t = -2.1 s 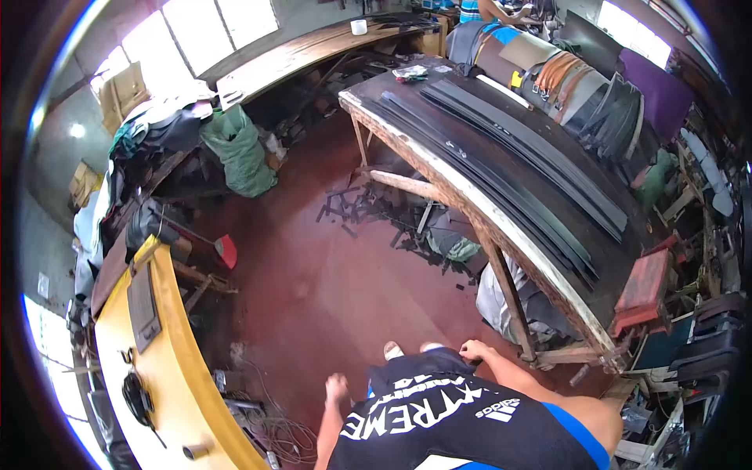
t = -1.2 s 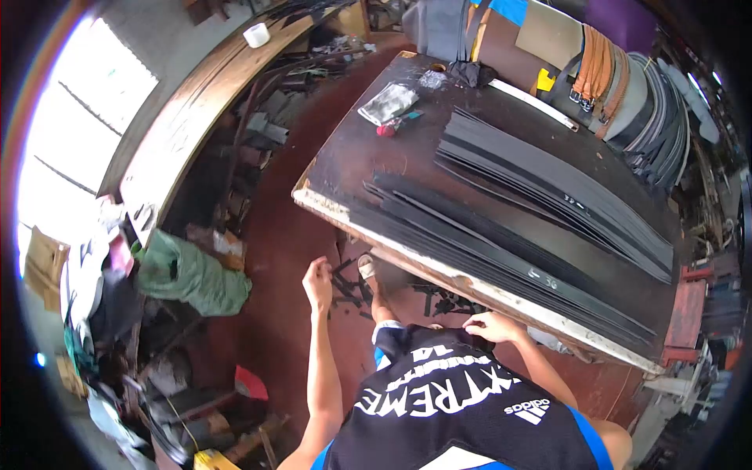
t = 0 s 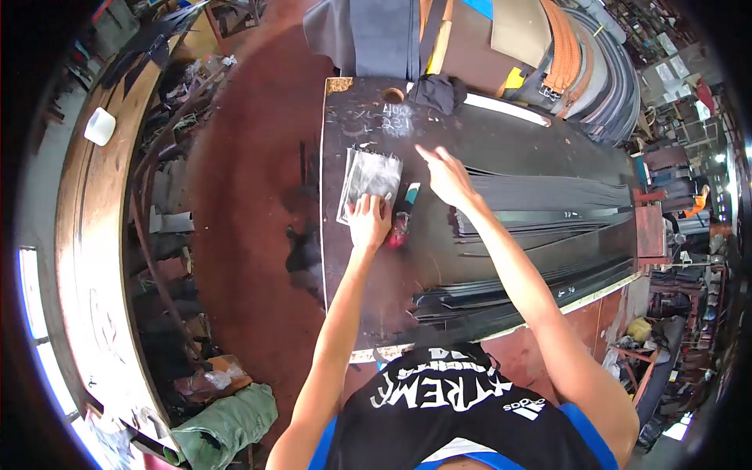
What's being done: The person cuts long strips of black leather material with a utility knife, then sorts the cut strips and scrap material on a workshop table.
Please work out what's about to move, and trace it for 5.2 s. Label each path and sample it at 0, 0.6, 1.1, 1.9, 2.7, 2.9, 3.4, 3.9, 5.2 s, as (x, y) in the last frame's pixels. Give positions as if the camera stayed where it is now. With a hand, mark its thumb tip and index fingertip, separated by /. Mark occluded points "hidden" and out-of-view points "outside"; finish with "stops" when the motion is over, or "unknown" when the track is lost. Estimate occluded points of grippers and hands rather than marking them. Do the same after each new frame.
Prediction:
small white chalk piece: (388, 196) (387, 196) (387, 196) (386, 197) (369, 200) (369, 160) (388, 121) (394, 121) (403, 128)
left hand: (386, 203)/(381, 204) (385, 201)/(380, 202) (386, 200)/(380, 202) (384, 201)/(380, 203) (378, 194)/(373, 191) (376, 157)/(372, 157) (390, 123)/(386, 120) (393, 123)/(390, 120) (403, 128)/(401, 125)
right hand: (435, 170)/(421, 148) (409, 141)/(393, 119) (413, 145)/(396, 126) (420, 140)/(409, 119) (442, 138)/(444, 119) (454, 151)/(484, 129) (452, 150)/(484, 131) unknown

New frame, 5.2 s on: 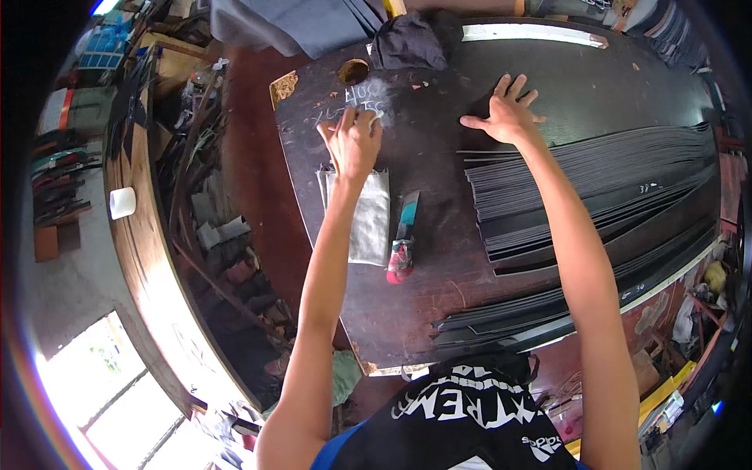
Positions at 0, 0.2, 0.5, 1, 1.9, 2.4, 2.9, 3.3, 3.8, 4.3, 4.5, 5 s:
small white chalk piece: (377, 116) (380, 102) (341, 127) (313, 152) (329, 133) (314, 122) (336, 196) (368, 222) (368, 222) hidden hidden hidden
left hand: (376, 118)/(371, 114) (377, 110)/(372, 107) (340, 134)/(334, 129) (310, 159)/(305, 158) (326, 142)/(322, 140) (315, 130)/(310, 127) (344, 195)/(336, 188) (346, 289)/(330, 277) (397, 338)/(392, 335) (530, 345)/(533, 335) (539, 337)/(544, 326) (540, 338)/(545, 332)

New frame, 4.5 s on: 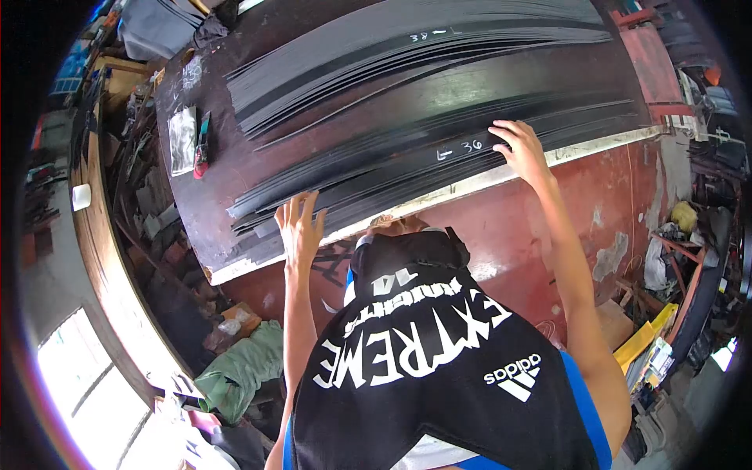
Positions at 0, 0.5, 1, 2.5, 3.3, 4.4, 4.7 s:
single black leather strip marked L-36: (459, 150) (465, 150) (458, 103) (469, 91) stops
narrow bundle of black leather strips: (429, 182) (429, 182) (429, 182) (429, 182) (429, 182) (429, 182) (464, 156)
narrow bundle of black leather strips: (421, 141) (421, 141) (421, 141) (421, 141) (421, 141) (458, 127) (459, 128)
left hand: (322, 212)/(315, 193) (319, 210)/(310, 195) (311, 169)/(302, 155) (359, 78)/(300, 103) (339, 31)/(283, 53) (349, 131)/(338, 121) (386, 144)/(379, 124)
right hand: (498, 147)/(493, 127) (507, 146)/(511, 127) (601, 63)/(612, 76) (526, 43)/(565, 41) (505, 5)/(548, 6) (546, 82)/(541, 71) (542, 88)/(540, 76)

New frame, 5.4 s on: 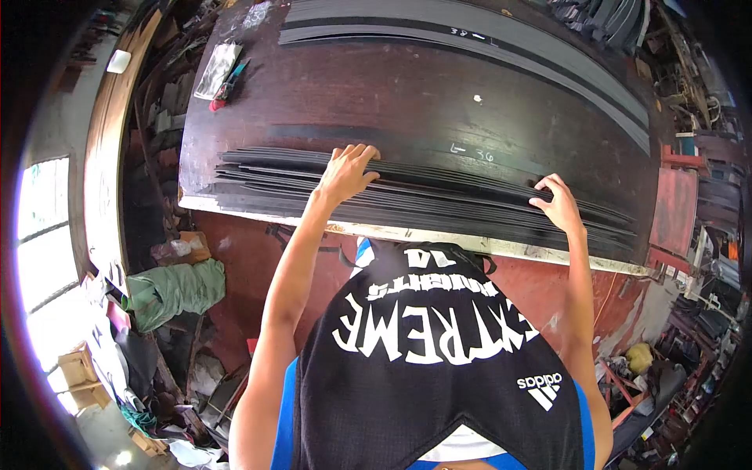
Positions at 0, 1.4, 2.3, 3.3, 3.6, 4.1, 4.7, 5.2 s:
narrow bundle of black leather strips: (447, 209) (438, 213) (479, 176) (400, 164) (443, 169) (530, 195) (541, 197) (499, 190)
narrow bundle of black leather strips: (450, 184) (441, 193) (480, 162) (405, 149) (445, 154) (528, 180) (539, 181) (494, 173)
left hand: (375, 174)/(376, 155) (364, 219)/(366, 174) (367, 173)/(366, 134) (274, 175)/(259, 144) (321, 179)/(314, 138) (434, 192)/(446, 153) (526, 207)/(545, 181) (534, 216)/(553, 183)
right hand: (534, 201)/(539, 187) (512, 232)/(520, 191) (539, 206)/(558, 176) (493, 192)/(512, 159) (511, 196)/(545, 170) (631, 238)/(640, 237) (630, 226)/(630, 216) unknown

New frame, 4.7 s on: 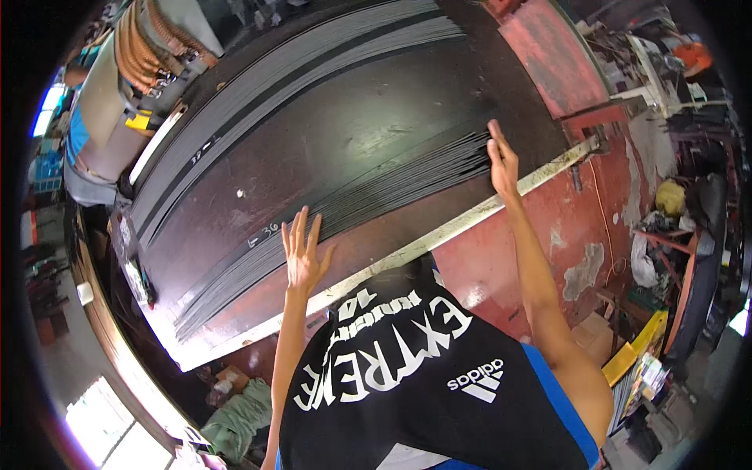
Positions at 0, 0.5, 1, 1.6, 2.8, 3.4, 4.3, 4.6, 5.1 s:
narrow bundle of black leather strips: (341, 220) (299, 250) (281, 260) (280, 254) (250, 284) (256, 286) (262, 282) (265, 278) (292, 269)
narrow bundle of black leather strips: (333, 206) (290, 238) (282, 241) (297, 218) (294, 212) stops
left hand: (330, 244)/(317, 215) (347, 242)/(329, 206) (339, 241)/(319, 208) (364, 225)/(348, 193) (222, 320)/(208, 313) (224, 318)/(205, 309) (225, 315)/(207, 307) (224, 317)/(210, 310) (217, 326)/(203, 318)

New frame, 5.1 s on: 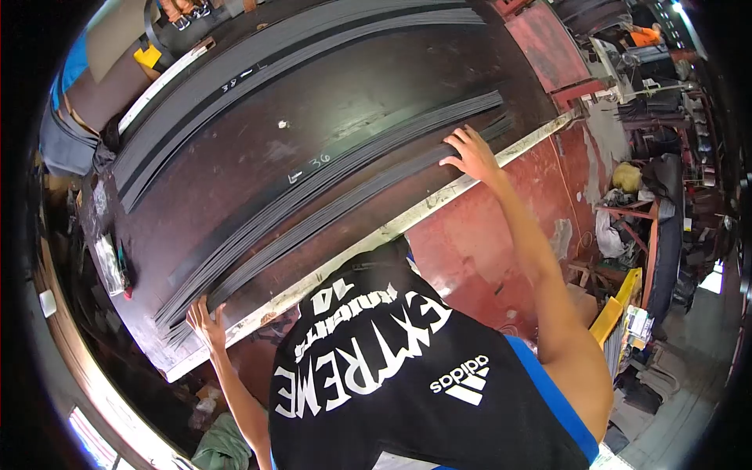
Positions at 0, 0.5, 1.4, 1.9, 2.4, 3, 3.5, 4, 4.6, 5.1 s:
narrow bundle of black leather strips: (341, 208) (355, 225) (383, 212) (393, 204) (434, 177) (431, 174) (441, 168) (533, 165) stops
left hand: (221, 306)/(203, 297) (242, 316)/(230, 305) (254, 308)/(246, 291) (264, 305)/(256, 288) (325, 263)/(314, 241) (331, 255)/(319, 234) (343, 246)/(334, 224) (534, 141)/(533, 120) (529, 131)/(528, 119) (530, 131)/(528, 118)
right hand: (442, 161)/(448, 140) (470, 158)/(473, 141) (505, 146)/(497, 134) (513, 142)/(507, 132) (505, 135)/(506, 130) (498, 139)/(498, 129) (507, 142)/(506, 133) (549, 194)/(547, 189) (529, 227)/(527, 224) (539, 212)/(536, 211)

